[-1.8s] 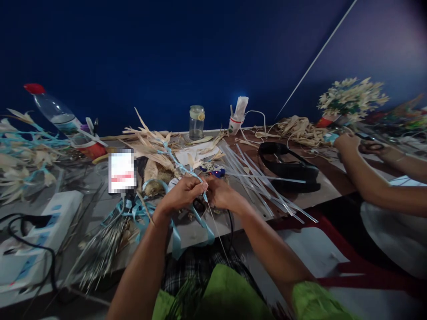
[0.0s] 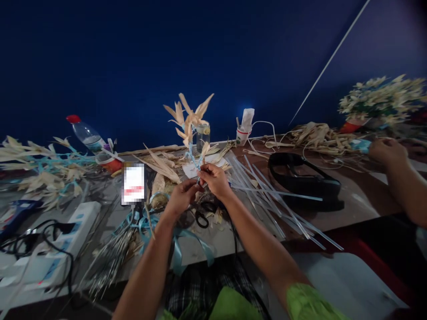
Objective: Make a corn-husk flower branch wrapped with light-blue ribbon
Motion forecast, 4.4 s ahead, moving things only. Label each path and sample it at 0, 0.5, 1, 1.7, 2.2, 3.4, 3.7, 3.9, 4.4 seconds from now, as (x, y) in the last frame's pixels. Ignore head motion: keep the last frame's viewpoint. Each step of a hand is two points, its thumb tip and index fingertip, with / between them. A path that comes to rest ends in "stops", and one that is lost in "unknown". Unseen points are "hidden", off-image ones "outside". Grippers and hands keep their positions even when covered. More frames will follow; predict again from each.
corn-husk flower branch with blue-wrapped stem: (190, 132) (199, 134) (190, 135) (156, 149) (201, 143) (205, 147) (219, 152) (229, 153) (220, 146)
left hand: (201, 185)/(202, 187) (204, 183)/(204, 186) (201, 181)/(197, 182) (186, 181)/(186, 186) (203, 195)/(206, 195) (192, 192)/(194, 190) (203, 203)/(205, 201) (202, 191)/(204, 186) (206, 190)/(206, 193)
right hand: (197, 171)/(199, 172) (201, 169)/(202, 168) (216, 161)/(205, 166) (204, 170)/(197, 174) (203, 177)/(199, 179) (207, 175)/(196, 172) (208, 171)/(206, 172) (208, 169)/(209, 172) (201, 173)/(201, 178)

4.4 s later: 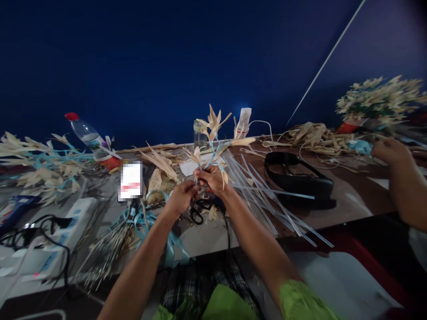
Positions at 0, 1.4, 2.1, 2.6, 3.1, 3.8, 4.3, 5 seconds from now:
corn-husk flower branch with blue-wrapped stem: (214, 144) (215, 149) (217, 153) (156, 124) (32, 76) (124, 76) (38, 49) (51, 65)
light-blue ribbon: (169, 236) (178, 238) (173, 234) (162, 233) (159, 231) (164, 218) (168, 223) (162, 213)
left hand: (200, 187)/(200, 190) (204, 199)/(202, 202) (193, 189)/(193, 187) (160, 175)/(158, 172) (101, 153)/(96, 151) (138, 134)/(134, 130) (82, 131)/(78, 126) (72, 129)/(71, 125)
right hand: (195, 171)/(196, 175) (198, 168)/(202, 173) (200, 173)/(192, 170) (190, 186)/(183, 180) (189, 185)/(183, 182) (183, 193)/(169, 180) (188, 177)/(189, 181) (187, 176)/(186, 181)

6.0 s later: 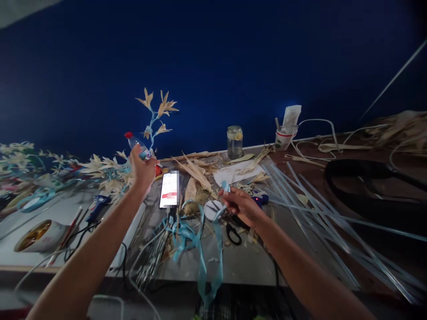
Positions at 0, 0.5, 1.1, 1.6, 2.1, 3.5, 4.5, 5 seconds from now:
light-blue ribbon: (200, 238) (217, 249) (224, 235) (224, 243) (224, 243) (220, 244) stops
right hand: (224, 193)/(221, 196) (226, 194)/(222, 194) (226, 195)/(222, 180) (217, 208)/(216, 188) (218, 217)/(210, 195) (231, 190)/(234, 194) (227, 193)/(232, 200) (229, 192)/(232, 199)

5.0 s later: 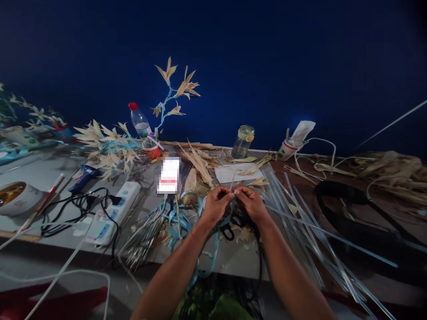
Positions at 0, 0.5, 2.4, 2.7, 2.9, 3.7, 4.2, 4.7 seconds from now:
thin metal wire: (233, 181) (233, 182) hidden (225, 192) (228, 180) hidden hidden hidden
narrow tan corn-husk leaf: hidden hidden hidden hidden hidden (234, 172) (246, 173) (251, 179)
right hand: (235, 191)/(236, 198) (244, 186)/(239, 185) (209, 202)/(205, 203) (227, 175)/(227, 180) (246, 176)/(244, 178) (303, 161)/(298, 156) (231, 179)/(230, 184) (251, 177)/(244, 178)

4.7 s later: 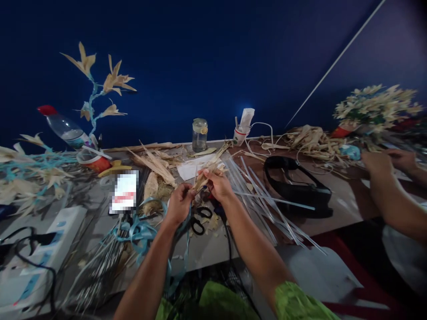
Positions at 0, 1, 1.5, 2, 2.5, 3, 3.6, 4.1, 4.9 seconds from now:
light-blue ribbon: (187, 236) (189, 235) (188, 236) (186, 234) (147, 240) (148, 240) (140, 227) (144, 228) (184, 231)
narrow tan corn-husk leaf: (207, 172) (210, 174) (192, 168) (199, 165) (170, 170) hidden hidden hidden hidden
bundle of pale corn husks: (153, 147) (153, 147) (153, 147) (153, 147) (153, 147) (153, 147) (150, 147) (156, 110) (172, 158)
left hand: (196, 192)/(194, 191) (196, 194)/(197, 184) (192, 189)/(189, 189) (176, 187)/(180, 184) (180, 199)/(185, 196) (181, 199)/(186, 196) (182, 201)/(186, 197) (177, 196)/(182, 193) (183, 185)/(182, 184)
right hand: (205, 171)/(200, 173) (211, 166)/(205, 172) (200, 177)/(194, 184) (198, 177)/(201, 183) (175, 186)/(172, 179) (180, 158)/(178, 157) (164, 147)/(163, 148) (170, 129)/(171, 131) (189, 184)/(191, 191)

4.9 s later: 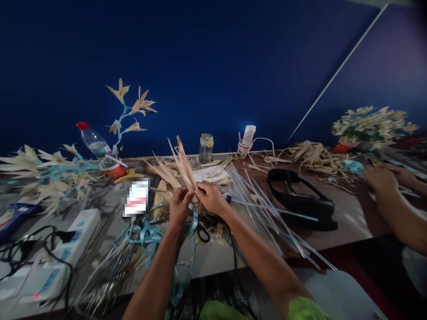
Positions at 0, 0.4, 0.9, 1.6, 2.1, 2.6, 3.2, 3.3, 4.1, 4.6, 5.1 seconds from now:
bundle of pale corn husks: (184, 166) (179, 171) (176, 179) (177, 178) (177, 180) (170, 185) (172, 182) (176, 177) (165, 187) (181, 177) (180, 162)
pale corn-husk strip: hidden hidden (205, 171) (192, 170) (212, 164) (214, 176) (215, 177) (214, 176) (216, 169) (241, 168) (230, 173)
left hand: (192, 192)/(190, 191) (189, 191)/(189, 189) (184, 190)/(183, 186) (190, 191)/(191, 192) (188, 189)/(190, 194) (180, 187)/(177, 193) (171, 188)/(183, 190) (175, 196)/(189, 188) (185, 191)/(188, 193) (188, 192)/(194, 203) (189, 189)/(182, 178)
right hand: (197, 191)/(199, 197) (192, 195)/(188, 193) (205, 185)/(206, 189) (195, 196)/(197, 188) (207, 181)/(203, 186) (210, 182)/(206, 181) (208, 184)/(200, 185) (207, 183)/(200, 185) (204, 184)/(198, 190) (227, 170)/(228, 179) (218, 182)/(213, 178)

